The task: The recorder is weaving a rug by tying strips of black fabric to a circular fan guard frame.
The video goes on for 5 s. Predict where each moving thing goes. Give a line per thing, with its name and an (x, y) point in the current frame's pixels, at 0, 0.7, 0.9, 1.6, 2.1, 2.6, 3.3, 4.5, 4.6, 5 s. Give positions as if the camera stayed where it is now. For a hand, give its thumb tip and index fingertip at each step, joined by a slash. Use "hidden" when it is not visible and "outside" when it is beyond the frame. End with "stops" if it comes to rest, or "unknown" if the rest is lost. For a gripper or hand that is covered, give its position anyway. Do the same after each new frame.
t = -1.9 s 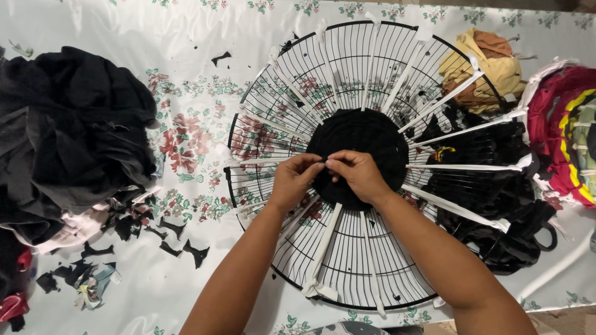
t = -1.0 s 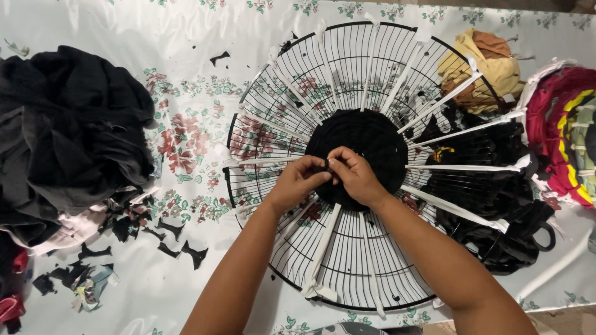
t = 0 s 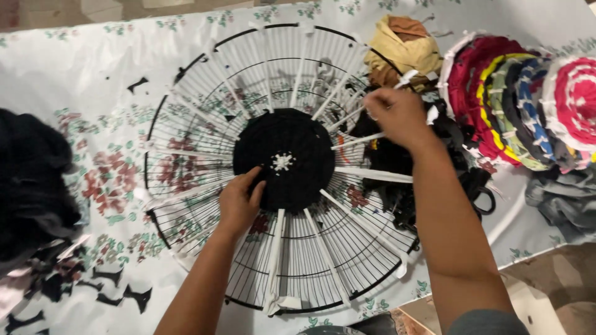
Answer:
long black fabric strip: (384, 104) (429, 78) (343, 113) (319, 149) (320, 151) (319, 150) (319, 152) (314, 154) stops
left hand: (263, 184)/(258, 168) (261, 180)/(254, 165) (249, 178)/(236, 157) (231, 182)/(206, 155) (237, 186)/(194, 157) (247, 183)/(212, 155) (248, 185)/(208, 155) (227, 173)/(216, 155) (229, 178)/(213, 157) (237, 178)/(216, 156)
right hand: (367, 104)/(369, 101) (444, 59)/(446, 59) (274, 139)/(271, 139) (257, 158)/(264, 161) (244, 176)/(247, 171) (240, 174)/(233, 164) (245, 176)/(242, 172) (243, 170)/(252, 179) (246, 170)/(239, 173) (245, 173)/(247, 168)

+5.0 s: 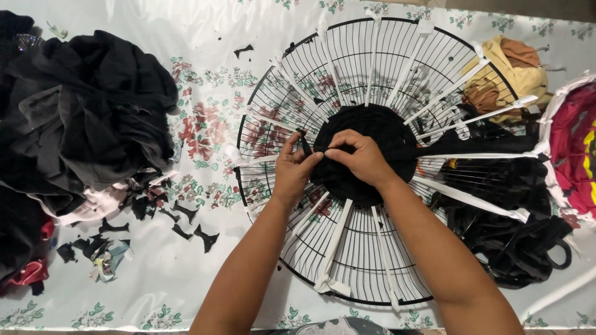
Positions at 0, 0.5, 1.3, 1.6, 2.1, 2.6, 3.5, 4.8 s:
left hand: (319, 155)/(303, 132) (315, 151)/(301, 133) (320, 156)/(301, 135) (315, 155)/(297, 135) (317, 156)/(300, 136) (316, 156)/(301, 138) (315, 154)/(298, 139) (316, 155)/(297, 142)
right hand: (329, 153)/(331, 149) (328, 153)/(327, 148) (332, 148)/(330, 148) (326, 161)/(325, 155) (328, 156)/(328, 155) (329, 157)/(329, 156) (320, 162)/(329, 151) (328, 158)/(325, 151)

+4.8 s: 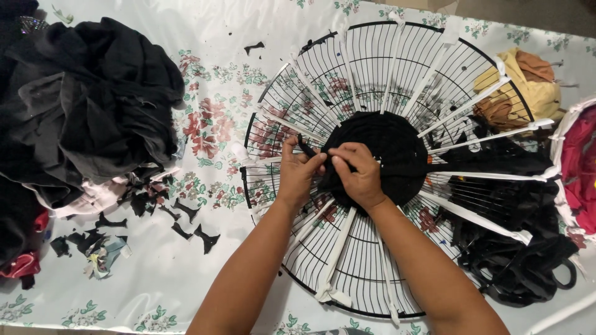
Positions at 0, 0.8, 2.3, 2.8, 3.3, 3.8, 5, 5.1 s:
left hand: (323, 156)/(303, 141) (322, 155)/(304, 140) (333, 163)/(333, 154) (334, 161)/(333, 158) (321, 149)/(324, 150) (327, 153)/(326, 146) (339, 163)/(318, 131) (339, 164)/(320, 132)
right hand: (336, 159)/(333, 152) (340, 156)/(332, 156) (339, 157)/(340, 153) (341, 152)/(339, 147) (346, 163)/(346, 161) (335, 155)/(336, 152) (337, 154)/(336, 156) (343, 159)/(343, 167)

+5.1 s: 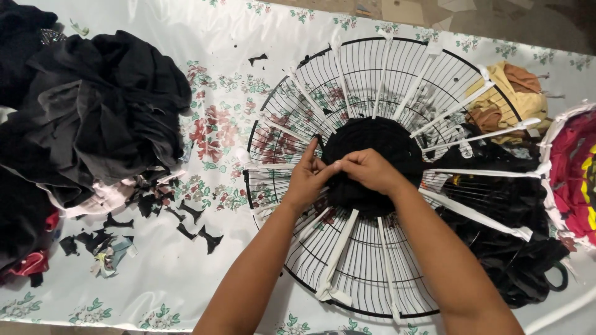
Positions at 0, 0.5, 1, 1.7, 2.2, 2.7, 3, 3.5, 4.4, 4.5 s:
long black fabric strip: (405, 170) (416, 131) (400, 163) (377, 140) (360, 147) (349, 160) (350, 158) (381, 167) (384, 163) (386, 162)
left hand: (335, 169)/(316, 140) (321, 156)/(297, 133) (339, 173)/(313, 136) (336, 169)/(307, 132) (327, 161)/(305, 132) (344, 173)/(304, 131) (332, 168)/(307, 134) (338, 175)/(310, 136) stops
right hand: (339, 165)/(338, 172) (484, 112)/(483, 142) (333, 164)/(336, 170) (390, 125)/(389, 134) (369, 143)/(372, 153) (340, 154)/(348, 158) (339, 149)/(350, 157) (319, 158)/(326, 160) (324, 147)/(340, 158) (325, 148)/(340, 159)

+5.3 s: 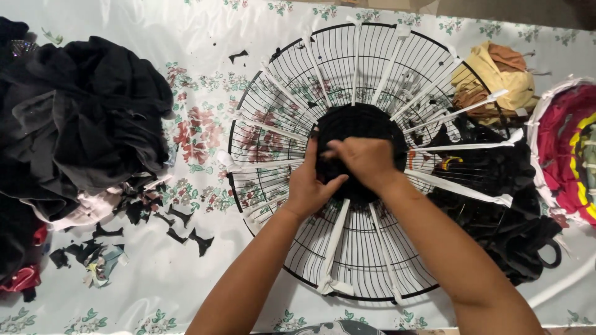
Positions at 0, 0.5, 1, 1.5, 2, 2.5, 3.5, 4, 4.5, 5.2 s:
long black fabric strip: (340, 160) (347, 140) (335, 148) (358, 139) (340, 150) (321, 163) (319, 166) (322, 164) stops
left hand: (340, 176)/(307, 130) (318, 159)/(285, 126) (317, 163)/(284, 129) (317, 166)/(286, 130) (324, 165)/(309, 139) (310, 155)/(312, 150) (314, 160)/(315, 150) (316, 161)/(318, 151) (321, 164)/(317, 146) (317, 157)/(320, 152)
right hand: (336, 145)/(340, 146) (371, 115)/(382, 128) (341, 145)/(351, 158) (422, 91)/(416, 108) (363, 129)/(362, 124) (324, 154)/(322, 148) (321, 157)/(320, 151) (322, 156)/(318, 149) (328, 148)/(327, 143) (330, 154)/(326, 150)

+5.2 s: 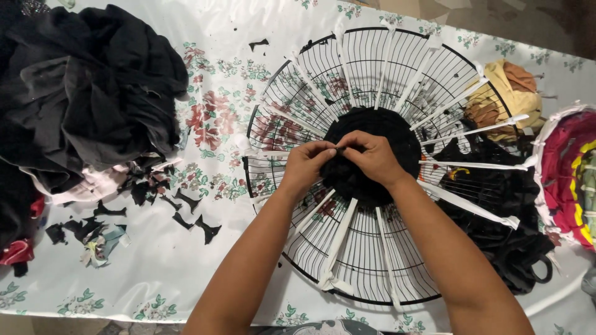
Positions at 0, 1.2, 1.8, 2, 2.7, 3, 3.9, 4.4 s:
long black fabric strip: (339, 158) (348, 133) (349, 143) (353, 148) (348, 153) (354, 158) (346, 157) (344, 159)
left hand: (332, 151)/(335, 147) (311, 130)/(319, 129) (322, 140)/(327, 140) (301, 133)/(304, 139) (299, 130)/(304, 138) (346, 165)/(345, 159) (338, 155)/(337, 157) (341, 158)/(340, 153)
right hand: (345, 150)/(342, 145) (380, 128)/(376, 124) (377, 136)/(374, 131) (384, 137)/(381, 132) (375, 142)/(372, 137) (361, 150)/(358, 145) (356, 154)/(353, 147) (347, 162)/(351, 154)

